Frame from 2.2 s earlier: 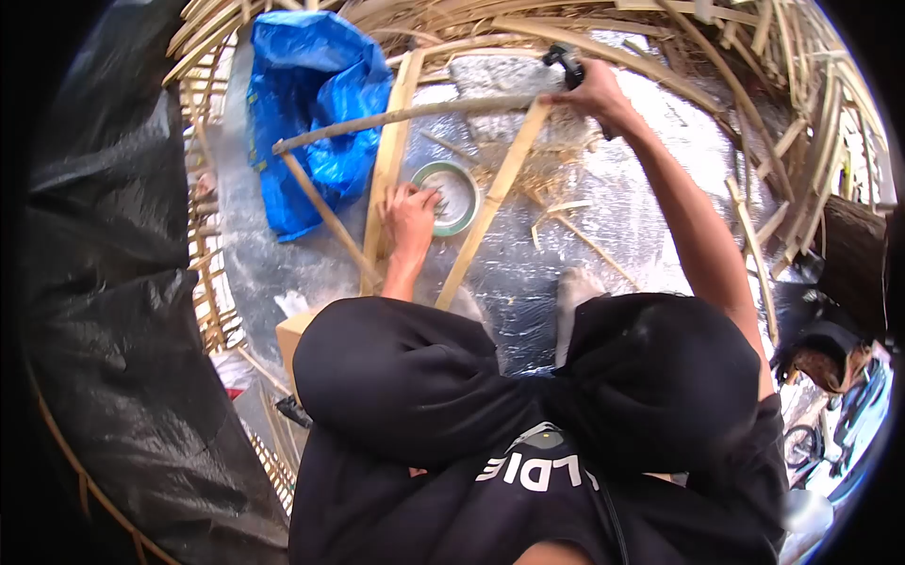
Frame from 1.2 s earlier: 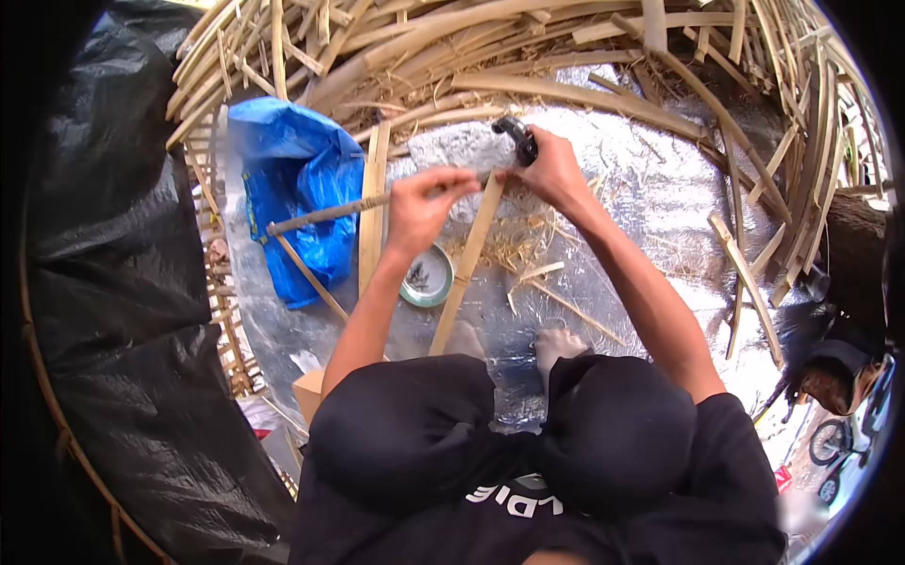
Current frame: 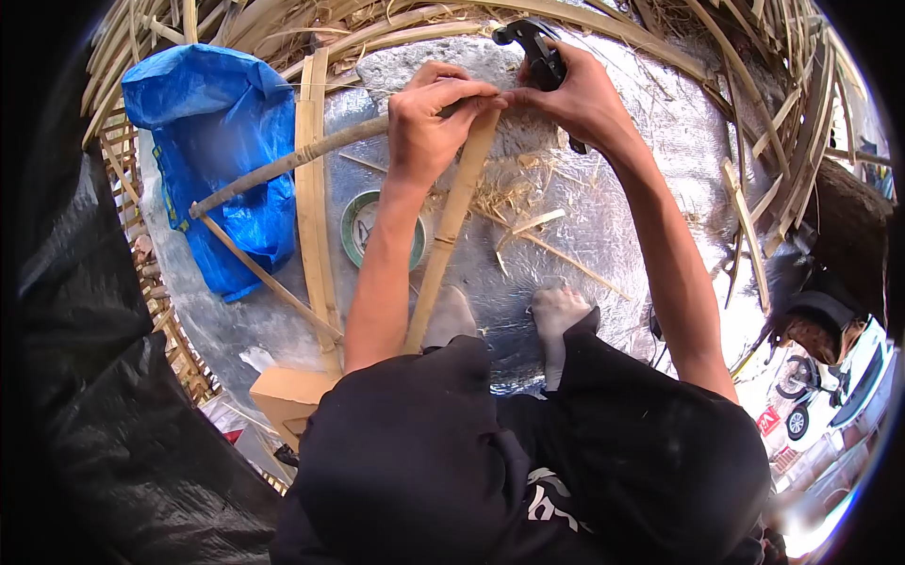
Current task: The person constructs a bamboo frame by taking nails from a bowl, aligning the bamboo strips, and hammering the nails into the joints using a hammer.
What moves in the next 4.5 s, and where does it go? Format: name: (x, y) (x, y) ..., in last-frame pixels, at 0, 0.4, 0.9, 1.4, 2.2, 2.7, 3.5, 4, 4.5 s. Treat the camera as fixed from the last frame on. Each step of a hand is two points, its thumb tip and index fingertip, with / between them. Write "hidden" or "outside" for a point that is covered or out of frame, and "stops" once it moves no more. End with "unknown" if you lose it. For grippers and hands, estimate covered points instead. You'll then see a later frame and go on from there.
black claw hammer: (543, 64) (543, 64) (601, 86) (538, 96) (537, 97) (550, 95) (558, 135) (553, 130) (539, 137)
small metal nail: hidden hidden hidden (482, 84) (491, 94) (501, 104) (493, 105) stops
left hand: (489, 101)/(490, 84) (480, 96)/(483, 81) (483, 97)/(482, 82) (463, 82)/(468, 68) (468, 94)/(479, 78) (476, 106)/(492, 93) (484, 104)/(489, 92) stops
right hand: (502, 102)/(529, 79) (498, 104)/(527, 79) (563, 68)/(570, 77) (497, 111)/(511, 91) (497, 112)/(507, 96) (520, 105)/(531, 103) (527, 139)/(532, 151) (511, 151)/(531, 136) (511, 158)/(528, 149)

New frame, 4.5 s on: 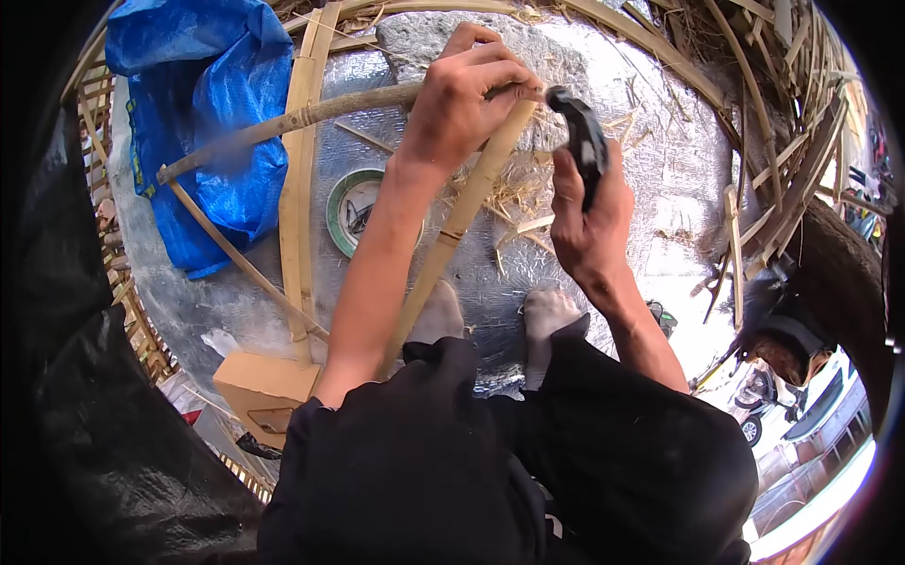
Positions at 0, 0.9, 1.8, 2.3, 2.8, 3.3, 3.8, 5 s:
black claw hammer: (585, 141) (564, 129) (562, 127) (595, 148) (605, 92) (583, 89) (616, 117) (555, 137)
left hand: (527, 90)/(534, 77) (520, 90)/(528, 74) (518, 92)/(528, 80) (528, 93)/(523, 70) (521, 102)/(530, 72) (524, 108)/(521, 69) (528, 110)/(511, 82) (520, 105)/(446, 36)
right hand: (553, 158)/(569, 151) (544, 147)/(563, 143) (540, 145)/(559, 141) (560, 158)/(574, 165) (538, 95)/(580, 107) (525, 95)/(568, 104) (580, 113)/(584, 112) (547, 167)/(568, 143)

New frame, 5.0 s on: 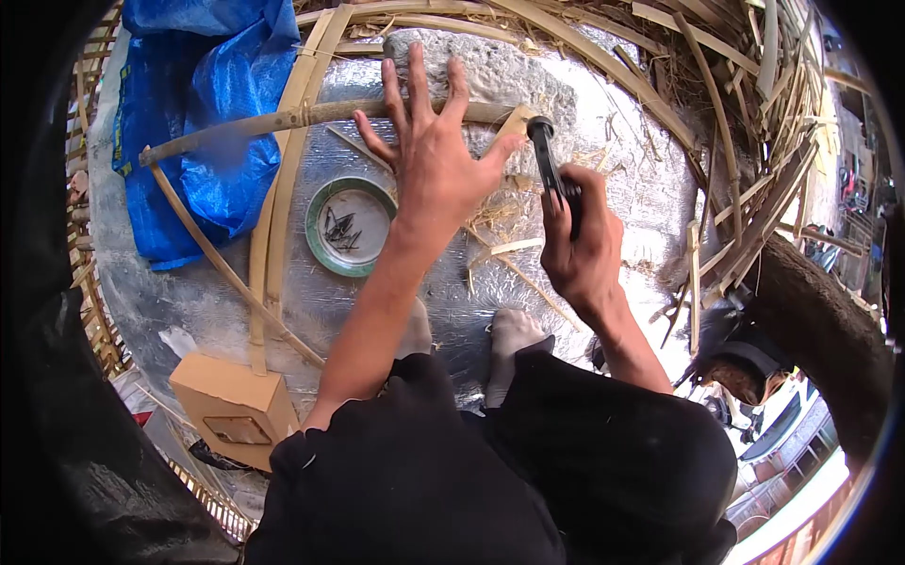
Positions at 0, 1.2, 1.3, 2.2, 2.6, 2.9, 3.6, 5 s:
black claw hammer: (549, 167) (536, 150) (569, 176) (580, 191) (604, 205) (547, 148) (512, 170) (557, 130)
right hand: (540, 194)/(559, 173) (539, 173)/(538, 177) (556, 191)/(548, 188) (555, 169)/(546, 187) (569, 181)/(550, 196) (562, 145)/(532, 187) (496, 186)/(531, 180) (565, 146)/(555, 181)

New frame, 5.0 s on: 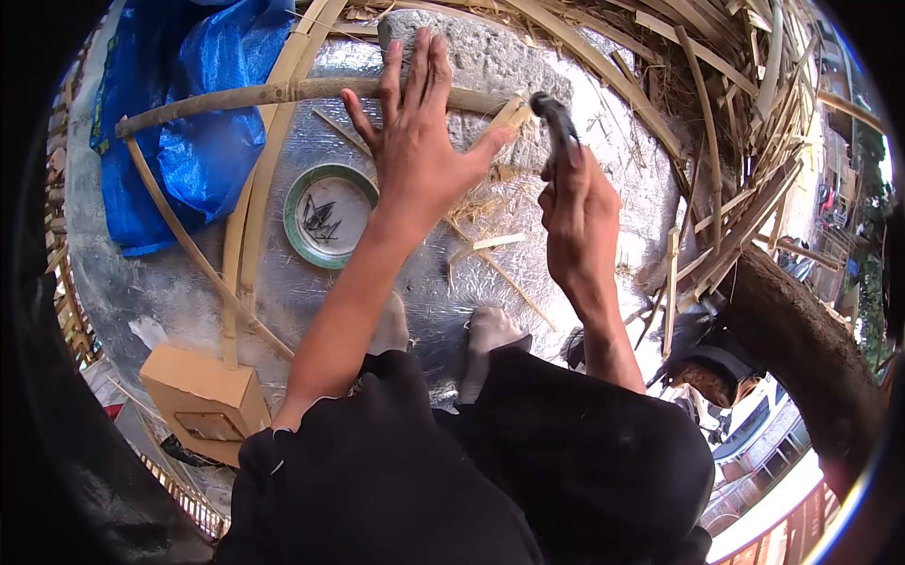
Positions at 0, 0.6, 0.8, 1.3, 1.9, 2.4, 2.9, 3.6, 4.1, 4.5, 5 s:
black claw hammer: (560, 131) (585, 116) (545, 116) (583, 132) (547, 123) (534, 128) (547, 143) (553, 209) (556, 192) (538, 234) (547, 230)
triangular bamboo frame: hidden hidden hidden hidden (308, 88) (306, 87) (316, 87) (331, 86) (318, 107) outside (734, 344)
right hand: (569, 148)/(552, 182) (596, 123)/(562, 163) (579, 132)/(549, 167) (572, 157)/(541, 186) (549, 134)/(562, 191) (542, 141)/(542, 186) (571, 126)/(543, 185) (554, 218)/(534, 248) (562, 200)/(538, 232) (516, 240)/(522, 266) (532, 232)/(527, 261)

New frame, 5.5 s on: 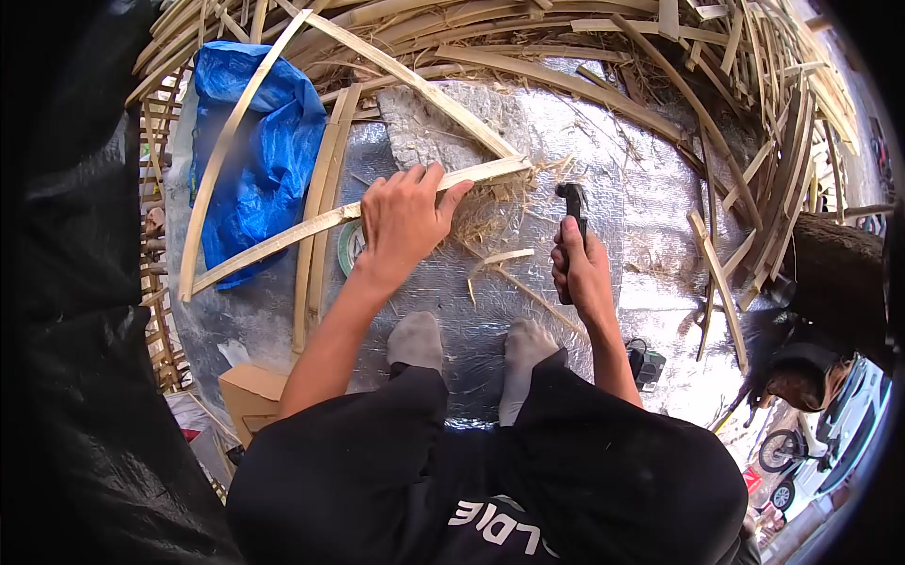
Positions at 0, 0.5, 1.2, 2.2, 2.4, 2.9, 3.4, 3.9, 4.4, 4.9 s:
black claw hammer: (574, 219) (557, 171) (551, 165) (532, 118) (500, 116) (505, 101) (491, 116) (518, 98) (498, 102) (453, 54)
triangular bamboo frame: (353, 212) (367, 237) (378, 244) (350, 131) (342, 132) (336, 138) stops
left hand: (466, 185)/(433, 188) (470, 194)/(441, 203) (473, 196)/(443, 207) (451, 171)/(439, 201) (451, 174)/(439, 204) (451, 172)/(436, 209) (451, 175)/(438, 209) (448, 173)/(437, 216) (448, 176)/(435, 219) (447, 179)/(442, 221)
right hand: (565, 219)/(557, 244) (556, 183)/(548, 215) (555, 162)/(553, 207) (535, 82)/(528, 146) (496, 81)/(504, 142) (490, 69)/(515, 120) (473, 97)/(503, 145) (505, 71)/(530, 119) (481, 79)/(531, 120) (423, 27)/(481, 76)

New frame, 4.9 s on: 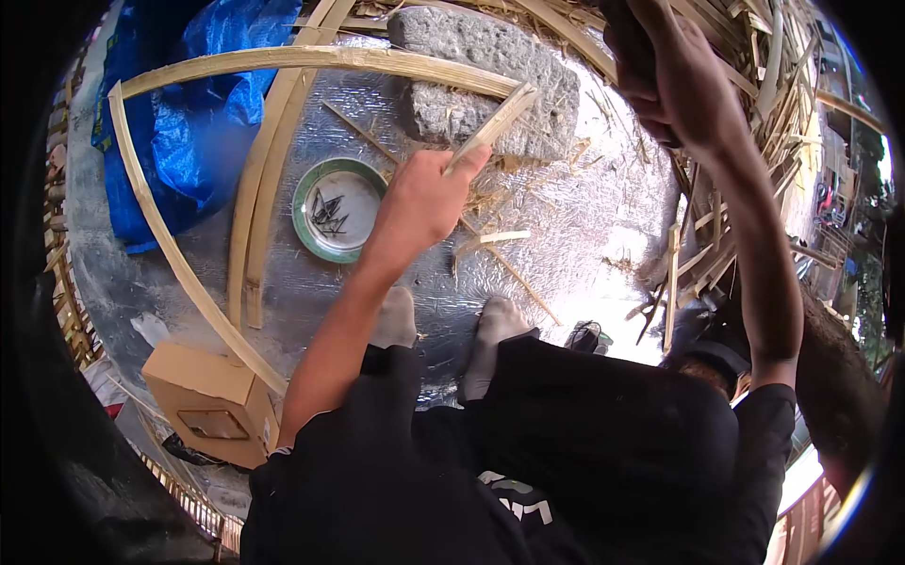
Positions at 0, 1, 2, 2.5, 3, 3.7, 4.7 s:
black claw hammer: (632, 42) (654, 91) (619, 131) (640, 143) (691, 197) (610, 200) (657, 181)
triangular bamboo frame: (325, 56) (338, 57) (354, 58) (180, 55) hidden (338, 55) (323, 45)
left hand: (486, 151)/(455, 195) (484, 156)/(447, 204) (486, 164)/(445, 211) (220, 101)/(179, 125) unknown
right hand: outside/(639, 84) (679, 79)/(632, 147) (643, 113)/(605, 170) (635, 140)/(613, 187) (705, 195)/(659, 243) (622, 210)/(586, 221) (687, 188)/(616, 203)

